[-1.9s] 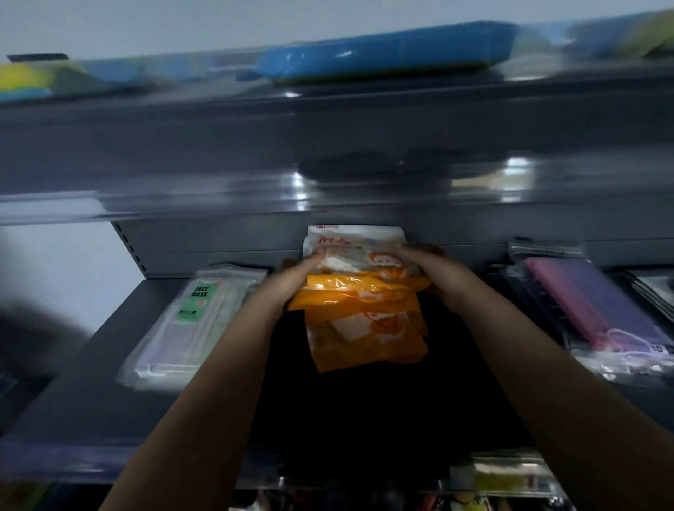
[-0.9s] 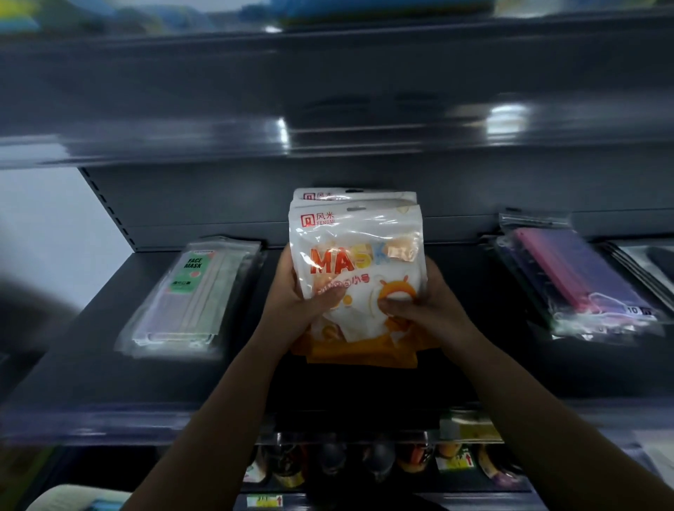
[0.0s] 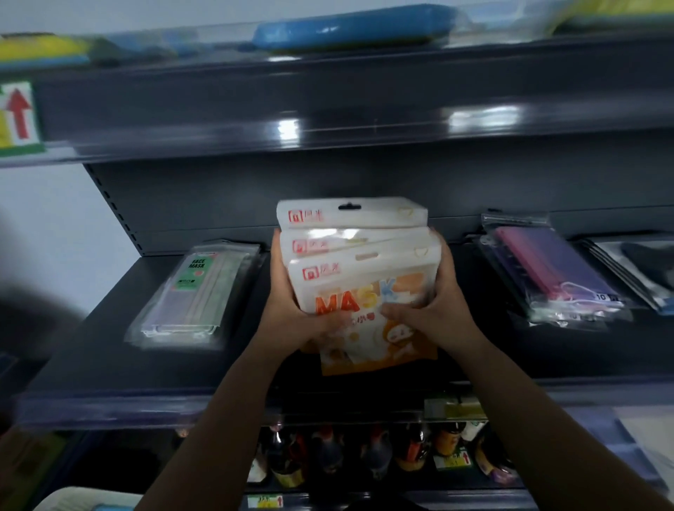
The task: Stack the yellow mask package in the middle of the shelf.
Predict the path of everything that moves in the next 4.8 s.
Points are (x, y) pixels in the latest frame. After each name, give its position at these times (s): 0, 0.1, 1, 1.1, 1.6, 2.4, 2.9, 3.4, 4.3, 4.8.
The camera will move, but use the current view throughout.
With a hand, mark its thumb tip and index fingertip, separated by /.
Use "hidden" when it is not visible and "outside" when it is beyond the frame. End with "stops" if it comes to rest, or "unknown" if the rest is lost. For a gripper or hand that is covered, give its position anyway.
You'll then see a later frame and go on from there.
stack of yellow and white mask packages: (363, 293) (364, 301) (367, 305) (363, 301) (360, 248) (354, 256) (360, 259) (369, 245) (372, 279) (371, 288)
left hand: (348, 316)/(297, 236) (346, 308)/(281, 224) (354, 325)/(313, 264) (352, 340)/(323, 279) (348, 257)/(330, 225) (335, 230)/(337, 252) (330, 227)/(339, 255) (344, 260)/(319, 209) (349, 290)/(320, 205) (343, 288)/(319, 215)
right hand: (382, 314)/(415, 234) (384, 307)/(436, 222) (377, 326)/(417, 243) (378, 345)/(409, 254) (374, 252)/(378, 230) (366, 232)/(369, 254) (371, 225)/(369, 252) (385, 256)/(402, 210) (395, 279)/(433, 193) (387, 282)/(418, 205)

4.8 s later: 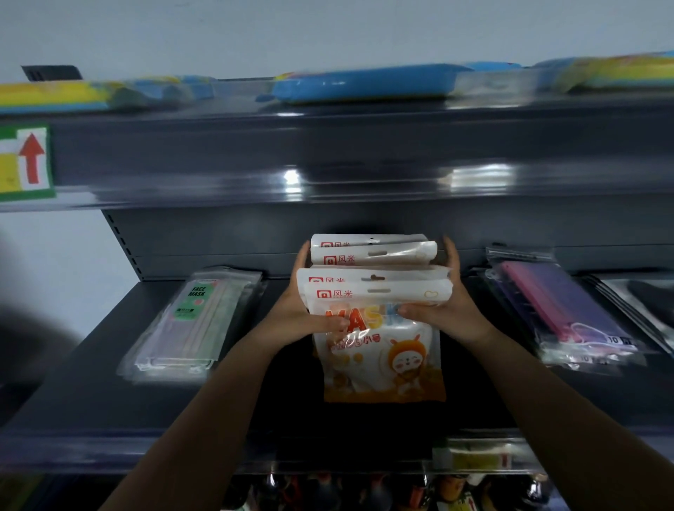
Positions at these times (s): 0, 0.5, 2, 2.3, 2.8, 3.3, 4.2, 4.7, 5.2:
stack of yellow and white mask packages: (377, 325) (378, 326) (389, 309) (400, 307) (396, 309) (393, 303) (398, 301) (398, 297) (398, 289)
left hand: (348, 325)/(324, 247) (352, 327)/(337, 279) (370, 311)/(366, 279) (376, 273)/(381, 301) (367, 260)/(380, 298) (359, 256)/(367, 262) (367, 252)/(365, 253) (363, 257)/(363, 260) (370, 250)/(381, 257)
right hand: (394, 319)/(425, 240) (390, 306)/(398, 272) (406, 327)/(405, 280) (424, 288)/(420, 305) (398, 348)/(383, 290) (404, 346)/(385, 270) (400, 323)/(387, 267) (400, 330)/(378, 291) (424, 251)/(433, 240)

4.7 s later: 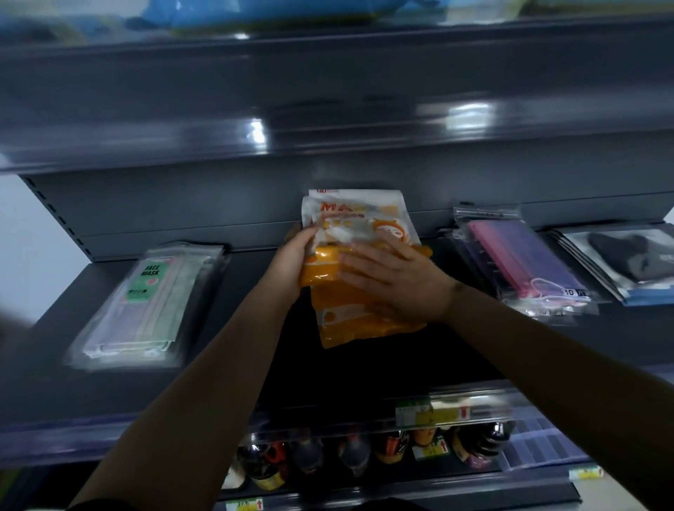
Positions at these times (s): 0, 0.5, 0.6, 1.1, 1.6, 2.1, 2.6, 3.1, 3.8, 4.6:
stack of yellow and white mask packages: (361, 263) (362, 255) (361, 255) (366, 261) (362, 274) (364, 258) (371, 301) (375, 311) (372, 307) (379, 308)
left hand: (324, 224)/(327, 227) (331, 216)/(343, 223) (332, 222)/(339, 224) (337, 221)/(342, 224) (342, 228)/(332, 233) (337, 238)/(299, 195) (353, 343)/(314, 286) (353, 344)/(318, 292) (352, 339)/(327, 291) (353, 354)/(342, 307)
right hand: (364, 297)/(339, 258) (387, 215)/(398, 202) (379, 215)/(393, 199) (405, 213)/(388, 234) (373, 250)/(367, 249) (372, 252)/(399, 200) (381, 332)/(403, 260) (401, 302)/(404, 241) (373, 247)/(348, 209) (428, 319)/(413, 210)

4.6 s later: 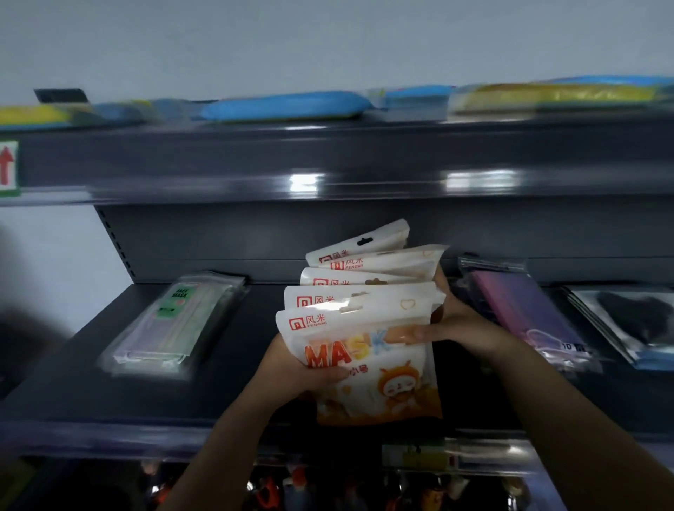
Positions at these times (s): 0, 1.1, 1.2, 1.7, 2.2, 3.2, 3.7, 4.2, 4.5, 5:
stack of yellow and white mask packages: (369, 339) (374, 356) (374, 351) (371, 354) (370, 300) (364, 298) (363, 310) (365, 314) (365, 308) (357, 309)
left hand: (343, 381)/(336, 336) (359, 411)/(357, 372) (355, 404)/(350, 361) (347, 416)/(340, 364) (352, 309)/(344, 288) (337, 284)/(337, 291) (338, 287)/(345, 291) (343, 291)/(347, 300) (315, 290)/(332, 300) (316, 331)/(323, 321)
right hand: (408, 350)/(407, 255) (397, 422)/(403, 323) (402, 416)/(420, 305) (397, 411)/(400, 321) (380, 296)/(389, 283) (381, 273)/(376, 274) (383, 278)/(377, 290) (341, 381)/(357, 302) (356, 344)/(348, 280) (361, 321)/(350, 267)

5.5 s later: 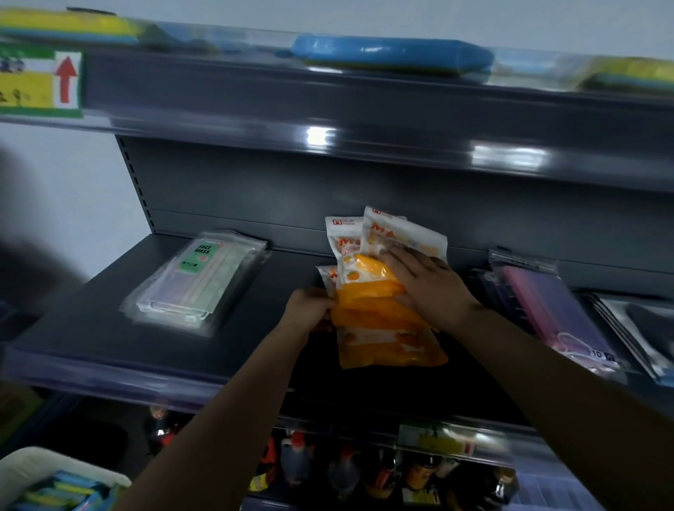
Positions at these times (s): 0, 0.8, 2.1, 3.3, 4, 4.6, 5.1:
stack of yellow and white mask packages: (385, 290) (389, 289) (383, 283) (392, 275) (385, 333) (285, 313) (281, 307)
left hand: (335, 305)/(341, 303) (368, 231)/(369, 240) (365, 241)/(369, 254) (373, 268)/(357, 233) (366, 382)/(342, 317) (271, 353)/(266, 316) (268, 342)/(262, 308)
right hand: (388, 294)/(379, 244) (409, 275)/(424, 249) (409, 241)/(392, 266) (409, 291)/(430, 258) (409, 393)/(435, 310) (306, 351)/(339, 283) (300, 344)/(324, 293)

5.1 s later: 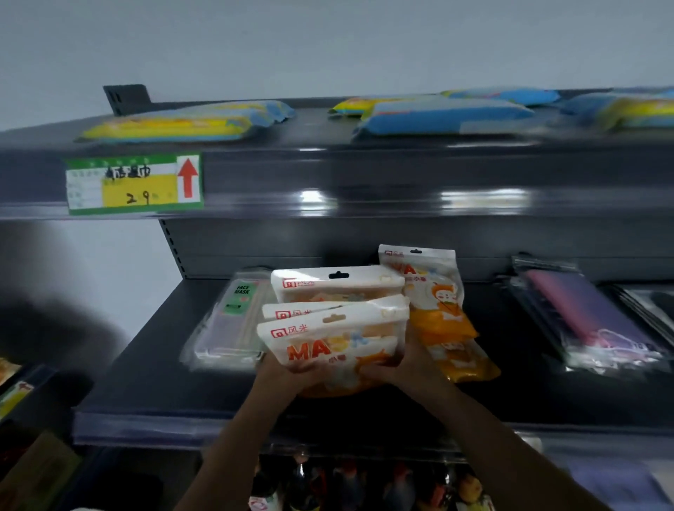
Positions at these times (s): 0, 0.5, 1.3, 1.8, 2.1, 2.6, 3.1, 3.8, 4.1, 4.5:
stack of yellow and white mask packages: (337, 339) (340, 346) (334, 337) (341, 326) (340, 320) (336, 333) (345, 331) (339, 331) (342, 329) (356, 327)
yellow and white mask package: (427, 294) (427, 294) (425, 300) (440, 303) (410, 267) (337, 304) (348, 299) (345, 315) (345, 315) (358, 315)
yellow and white mask package: hidden hidden hidden (418, 305) (418, 305) (418, 305) (425, 300) (352, 289) (347, 287) (359, 288)
yellow and white mask package: (461, 360) (461, 360) (461, 360) (461, 360) (461, 360) (461, 360) (461, 360) (461, 360) (461, 360) (433, 328)
left hand: (330, 375)/(318, 342) (330, 384)/(320, 347) (326, 344)/(315, 330) (339, 324)/(308, 296) (338, 310)/(292, 285) (330, 320)/(313, 291) (329, 300)/(299, 287) (302, 277)/(331, 292) (334, 303)/(325, 288) (334, 296)/(323, 285)
right hand: (361, 372)/(376, 320) (357, 364)/(372, 317) (402, 304)/(423, 276) (439, 326)/(437, 284) (438, 296)/(416, 261) (361, 344)/(329, 310) (417, 328)/(428, 285) (358, 319)/(345, 285) (369, 302)/(365, 269) (413, 325)/(424, 297)

